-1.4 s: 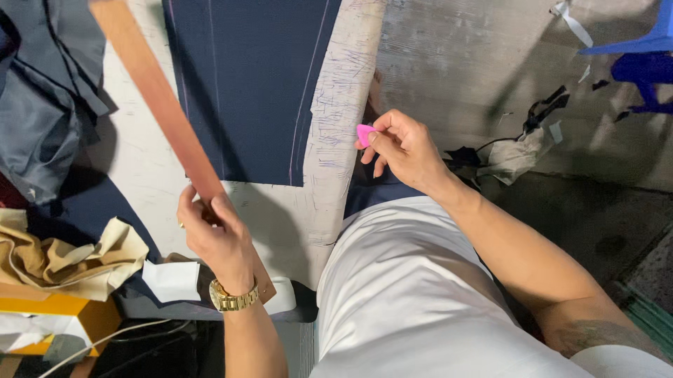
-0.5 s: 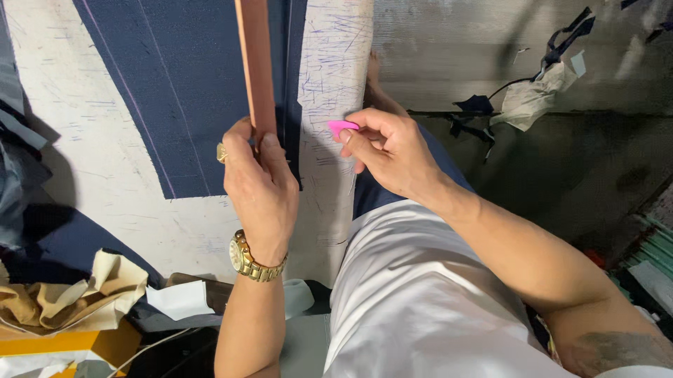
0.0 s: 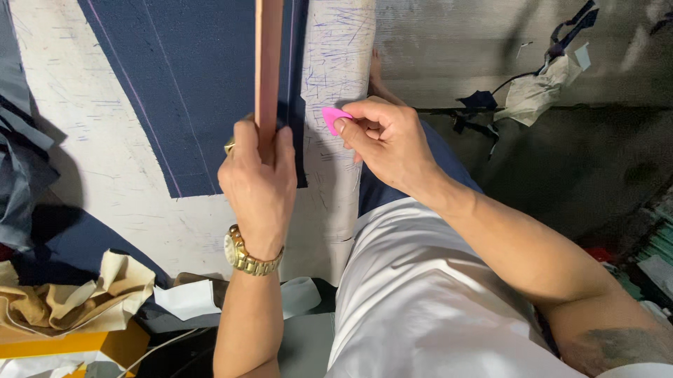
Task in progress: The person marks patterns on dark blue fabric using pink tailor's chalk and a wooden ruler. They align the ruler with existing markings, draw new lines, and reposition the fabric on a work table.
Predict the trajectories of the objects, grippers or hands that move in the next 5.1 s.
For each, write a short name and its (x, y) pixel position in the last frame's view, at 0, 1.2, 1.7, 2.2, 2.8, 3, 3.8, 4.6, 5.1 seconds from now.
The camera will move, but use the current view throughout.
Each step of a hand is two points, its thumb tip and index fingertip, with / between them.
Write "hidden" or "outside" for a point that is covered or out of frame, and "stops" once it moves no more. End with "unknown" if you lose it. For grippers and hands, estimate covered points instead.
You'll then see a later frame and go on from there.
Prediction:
wooden ruler: (267, 84) (274, 103) (271, 104) (272, 109) (271, 112) (271, 114) (271, 119) (270, 137) (272, 140)
pink tailor's chalk: (334, 119) (306, 88) (304, 70) (298, 64) (293, 75) (293, 105) (294, 123) stops
left hand: (278, 130)/(266, 133) (267, 140)/(256, 103) (269, 133)/(256, 99) (268, 129)/(253, 96) (268, 129)/(253, 96) (267, 131)/(252, 96) (267, 138)/(253, 105) (268, 166)/(255, 139) (271, 167)/(256, 139)
right hand: (340, 128)/(335, 122) (309, 87)/(310, 102) (307, 69)/(312, 92) (301, 61)/(317, 88) (300, 76)/(312, 103) (298, 102)/(310, 128) (298, 120)/(305, 143) stops

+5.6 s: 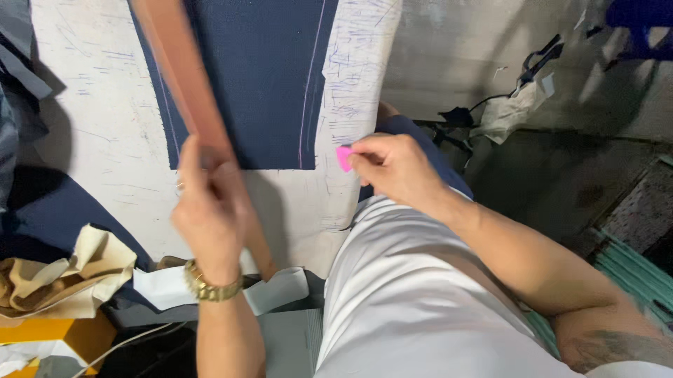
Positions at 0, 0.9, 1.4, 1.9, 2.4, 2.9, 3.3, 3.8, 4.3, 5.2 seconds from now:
wooden ruler: (202, 121) (88, 137) (142, 175) (291, 107) (297, 118) (296, 123) (297, 119) (292, 126) (294, 120) outside
pink tailor's chalk: (344, 158) (462, 34) (428, 11) (353, 109) (330, 79) (323, 82) (311, 133) (327, 153) (311, 191) (551, 24)
left hand: (226, 171)/(198, 141) (144, 152)/(139, 152) (200, 226)/(177, 233) (292, 169)/(283, 153) (287, 178)/(277, 141) (289, 172)/(276, 136) (290, 174)/(277, 134) (293, 194)/(281, 170) (297, 192)/(284, 168) outside
right hand: (353, 161)/(345, 156) (468, 34)/(465, 32) (431, 5)/(431, 10) (359, 110)/(359, 109) (330, 78)/(329, 94) (323, 79)/(326, 100) (309, 139)/(321, 160) (333, 159)/(331, 154) (315, 197)/(312, 197) (548, 17)/(556, 38)

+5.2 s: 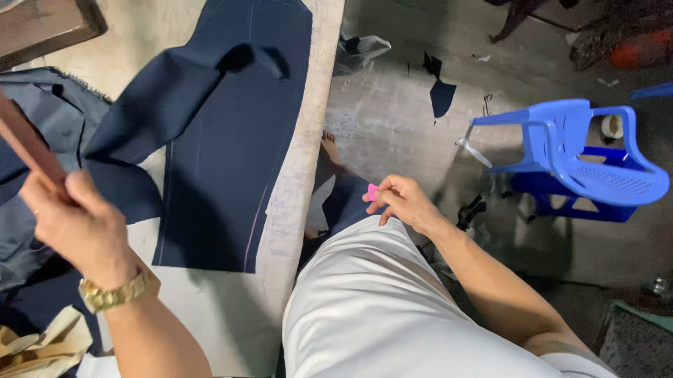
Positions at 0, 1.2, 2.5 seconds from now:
wooden ruler: (37, 155) (158, 301) (158, 301)
pink tailor's chalk: (372, 192) outside outside
dark blue chalk-marked fabric: (231, 142) (219, 128) (219, 127)
left hand: (77, 177)/(66, 182) (112, 216)/(103, 231) (224, 166)/(224, 167)
right hand: (369, 189)/(377, 199) (201, 12)/outside (239, 112)/(210, 103)

